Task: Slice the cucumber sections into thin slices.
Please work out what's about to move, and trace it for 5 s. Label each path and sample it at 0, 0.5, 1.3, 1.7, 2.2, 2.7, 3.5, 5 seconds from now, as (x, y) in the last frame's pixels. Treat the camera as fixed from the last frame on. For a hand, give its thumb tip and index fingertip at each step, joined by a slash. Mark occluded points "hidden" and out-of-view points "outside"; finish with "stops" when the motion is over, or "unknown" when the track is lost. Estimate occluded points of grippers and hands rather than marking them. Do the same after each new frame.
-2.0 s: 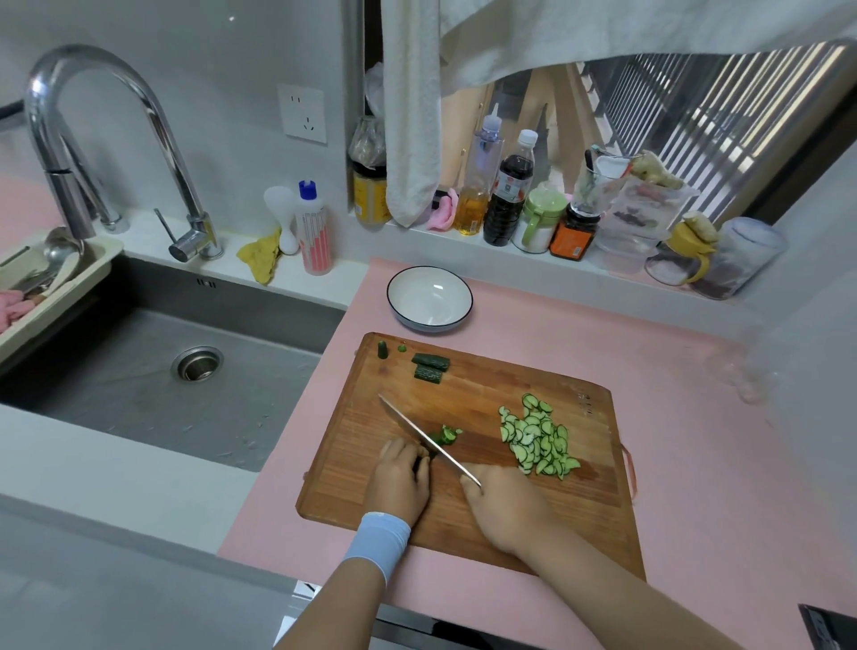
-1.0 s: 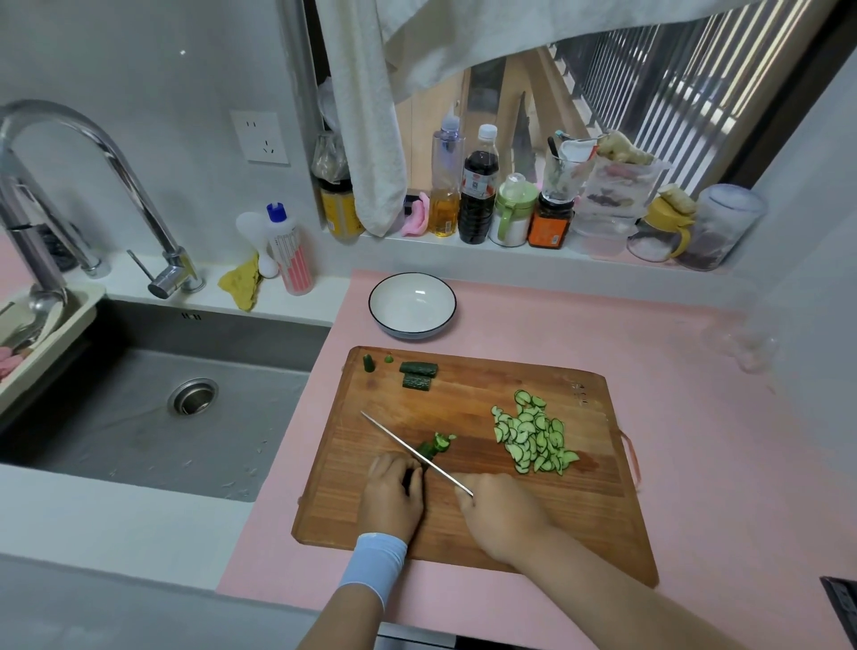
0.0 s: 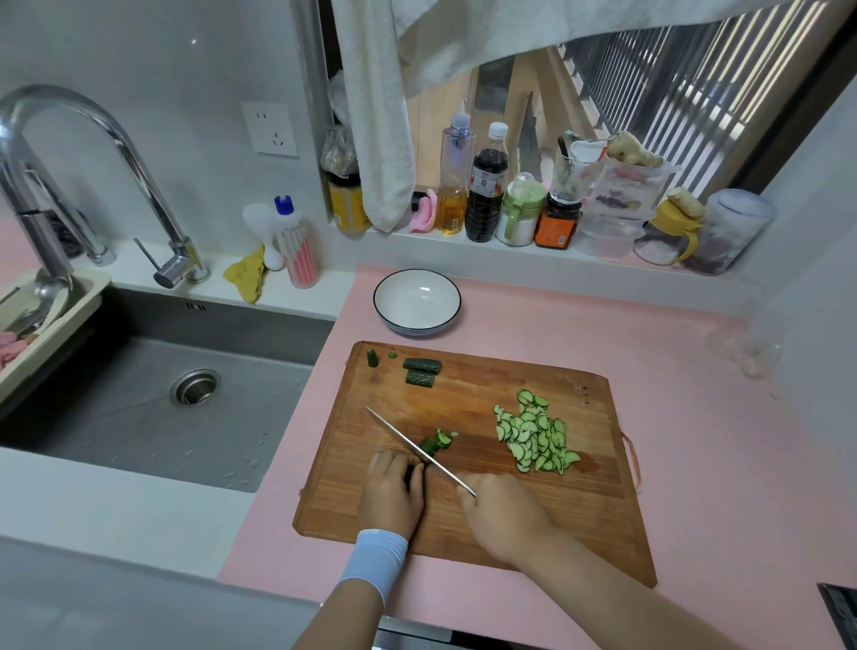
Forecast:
kitchen cleaver: (427, 456) (434, 459) (428, 462) (425, 457) (423, 457) (424, 456) (426, 458) (527, 448)
small bunch of cucumber slices: (443, 438) (443, 438) (443, 438) (443, 438) (443, 438) (443, 438) (443, 438) (503, 428)
left hand: (417, 471)/(414, 472) (416, 469)/(415, 473) (413, 472)/(411, 474) (415, 471)/(415, 471) (414, 472)/(412, 476) (414, 472)/(413, 473) (414, 472)/(414, 473) (468, 430)/(494, 441)
right hand: (463, 486)/(464, 502) (471, 490)/(486, 518) (467, 490)/(469, 512) (461, 488)/(472, 515) (458, 488)/(466, 511) (459, 488)/(465, 510) (465, 495)/(478, 525) (568, 458)/(547, 435)

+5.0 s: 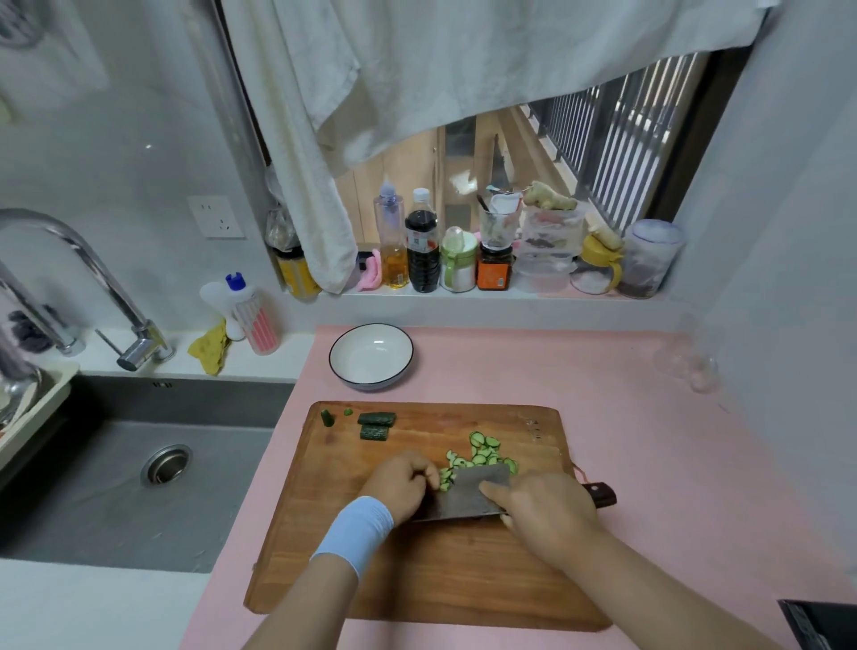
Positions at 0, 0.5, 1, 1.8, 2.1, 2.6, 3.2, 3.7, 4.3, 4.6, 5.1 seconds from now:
kitchen cleaver: (466, 495) (486, 497) (474, 498) (429, 484) (432, 448) (464, 443) (443, 430) (472, 425) (473, 413) (468, 413) (425, 412)
small bunch of cucumber slices: (446, 476) (474, 470) (460, 466) (460, 466) (386, 494) (453, 475) (436, 479) (454, 471) (454, 461) (452, 473) hidden
left hand: (411, 482)/(436, 490) (448, 477)/(484, 481) (414, 465)/(448, 458) (355, 437)/(381, 424) (397, 505)/(383, 474) (454, 471)/(453, 464) (390, 509)/(376, 512) (459, 491)/(454, 478) (466, 485)/(457, 460) (451, 459)/(451, 465) (382, 525)/(377, 501)
right hand: (504, 500)/(485, 479) (527, 502)/(518, 502) (521, 497)/(511, 500) (483, 486)/(478, 492) (463, 476)/(454, 469) (499, 489)/(485, 471) (481, 469)/(466, 456) (506, 466)/(489, 452) (507, 454)/(491, 442) (503, 455)/(485, 445) (460, 454)/(447, 443)

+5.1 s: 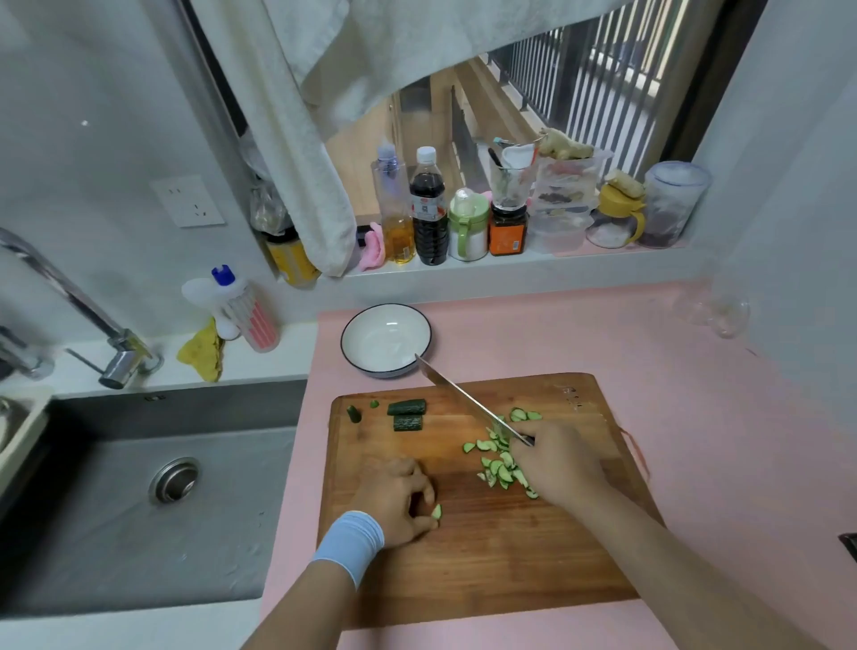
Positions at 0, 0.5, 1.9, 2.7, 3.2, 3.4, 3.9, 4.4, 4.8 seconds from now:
kitchen cleaver: (471, 399) (481, 414) (510, 381) (449, 429) (452, 479) (453, 487) (448, 496) (455, 488) (450, 493)
cucumber section: (407, 422) (407, 422) (407, 422) (424, 448) (445, 502) (446, 507) stops
left hand: (439, 523)/(428, 498) (467, 477)/(462, 474) (471, 407)/(467, 413) (427, 449)/(422, 438) (451, 507)/(442, 501) (450, 503)/(449, 500) (448, 502)/(451, 486) (449, 500)/(450, 497) (449, 498)/(450, 495)
right hand: (519, 440)/(499, 429) (526, 452)/(510, 436) (558, 417)/(531, 409) (487, 460)/(471, 443) (489, 506)/(469, 482) (489, 512)/(472, 486) (489, 525)/(475, 491) stops

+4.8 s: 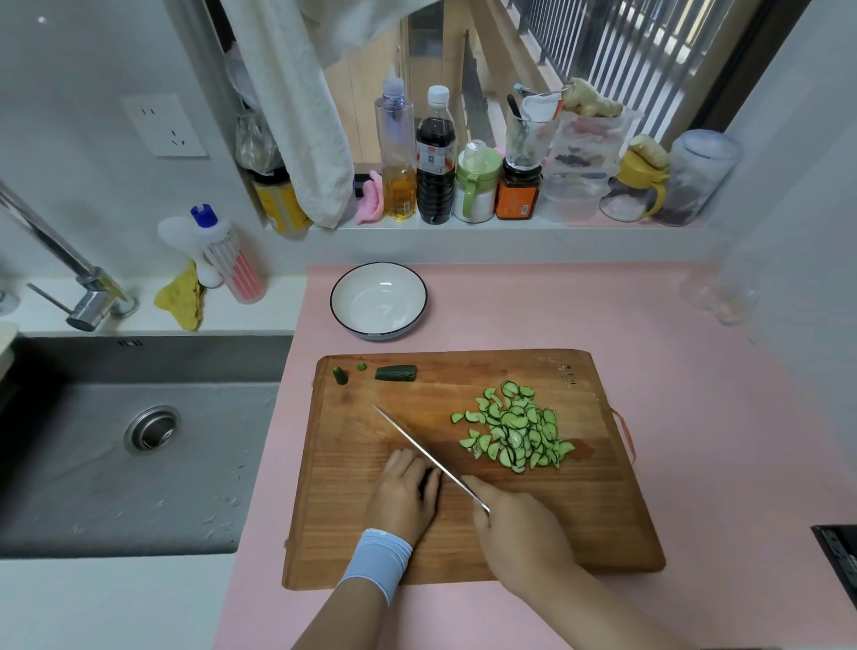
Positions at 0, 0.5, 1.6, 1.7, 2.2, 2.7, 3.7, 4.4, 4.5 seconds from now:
left hand: (434, 468)/(435, 464) (434, 467)/(433, 469) (433, 472)/(433, 471) (433, 473)/(432, 474) (432, 472)/(432, 471) (427, 478)/(428, 477) stops
right hand: (475, 497)/(458, 463) (474, 489)/(457, 460) (470, 490)/(449, 465) (471, 489)/(449, 464) (481, 505)/(462, 476) (473, 498)/(448, 485) (469, 500)/(446, 483) (469, 503)/(447, 491) (468, 502)/(446, 490)

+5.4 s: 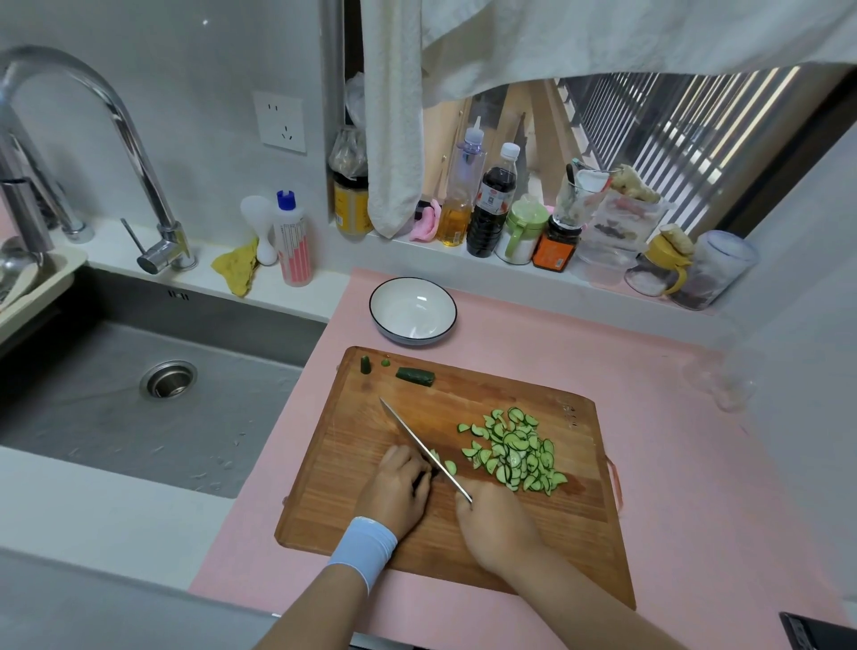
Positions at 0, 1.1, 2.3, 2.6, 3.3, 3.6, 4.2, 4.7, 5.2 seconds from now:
right hand: (459, 492)/(441, 482) (458, 493)/(439, 486) (457, 493)/(440, 491) (459, 496)/(441, 490) (453, 492)/(435, 489) (457, 498)/(437, 482) (451, 493)/(434, 491) (463, 502)/(448, 523) (449, 495)/(431, 494)

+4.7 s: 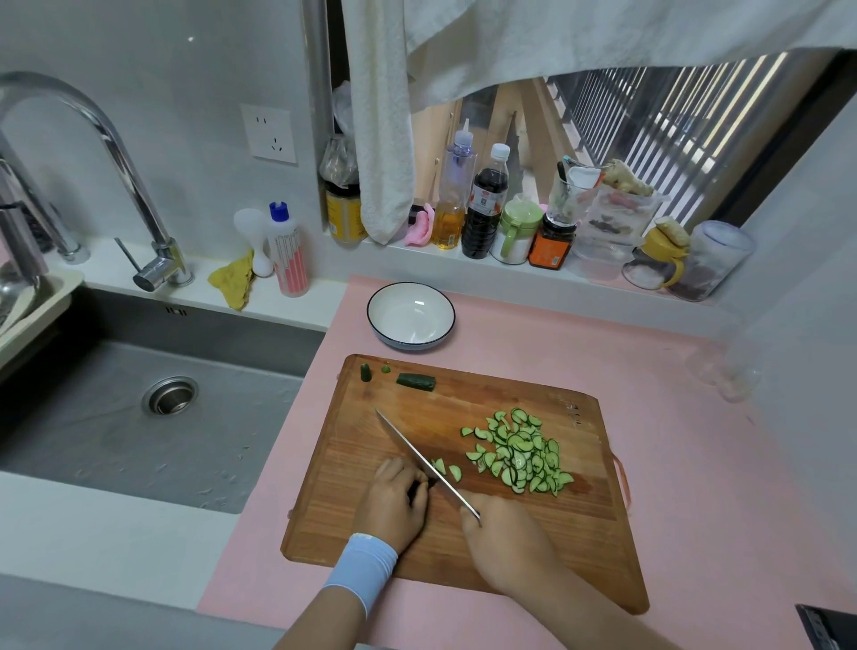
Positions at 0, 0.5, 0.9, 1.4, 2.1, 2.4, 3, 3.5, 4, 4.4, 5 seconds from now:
kitchen cleaver: (430, 468) (420, 464) (425, 468) (421, 459) (422, 465) (418, 460) (417, 458) (415, 455) (418, 458) stops
right hand: (468, 508)/(454, 529) (455, 501)/(436, 501) (456, 506)/(437, 503) (454, 500)/(452, 526) (461, 506)/(460, 530) (450, 500)/(449, 521) (451, 498)/(445, 519) (446, 497)/(449, 523) (450, 499)/(447, 524) (458, 505)/(461, 533) (455, 501)/(453, 526)

